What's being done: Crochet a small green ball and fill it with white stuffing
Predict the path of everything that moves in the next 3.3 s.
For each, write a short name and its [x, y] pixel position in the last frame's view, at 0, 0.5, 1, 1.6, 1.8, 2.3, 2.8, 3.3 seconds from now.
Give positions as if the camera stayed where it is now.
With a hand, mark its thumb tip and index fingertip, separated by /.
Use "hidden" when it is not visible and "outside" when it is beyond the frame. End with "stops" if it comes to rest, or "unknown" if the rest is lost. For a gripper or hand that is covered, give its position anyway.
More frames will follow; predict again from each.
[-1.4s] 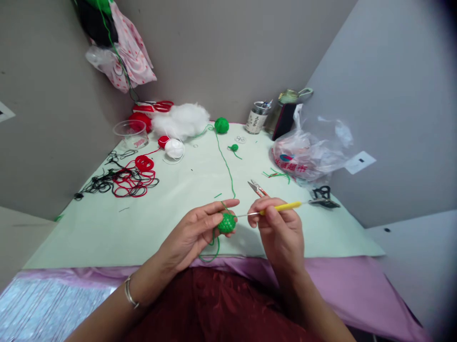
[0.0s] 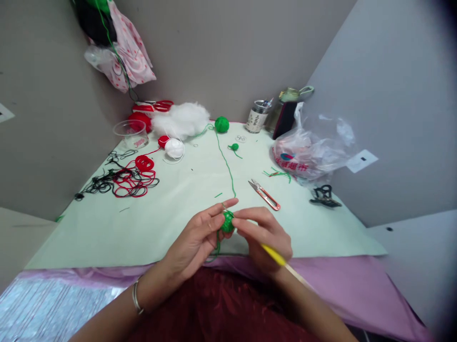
yellow-handled crochet hook: [271, 253] [273, 205] [286, 225] [272, 208] [270, 204] [276, 228] [276, 251] [280, 211]
left hand: [231, 214]/[238, 202] [234, 227]/[231, 195] [227, 214]/[237, 201] [241, 238]/[238, 202] [241, 239]/[239, 205] [239, 236]/[237, 203] [236, 225]/[240, 203] [230, 221]/[242, 206]
right hand: [241, 230]/[232, 224] [262, 206]/[251, 213] [258, 217]/[249, 213] [255, 211]/[245, 215] [256, 207]/[245, 214] [245, 227]/[233, 227] [244, 234]/[239, 225] [264, 210]/[253, 215]

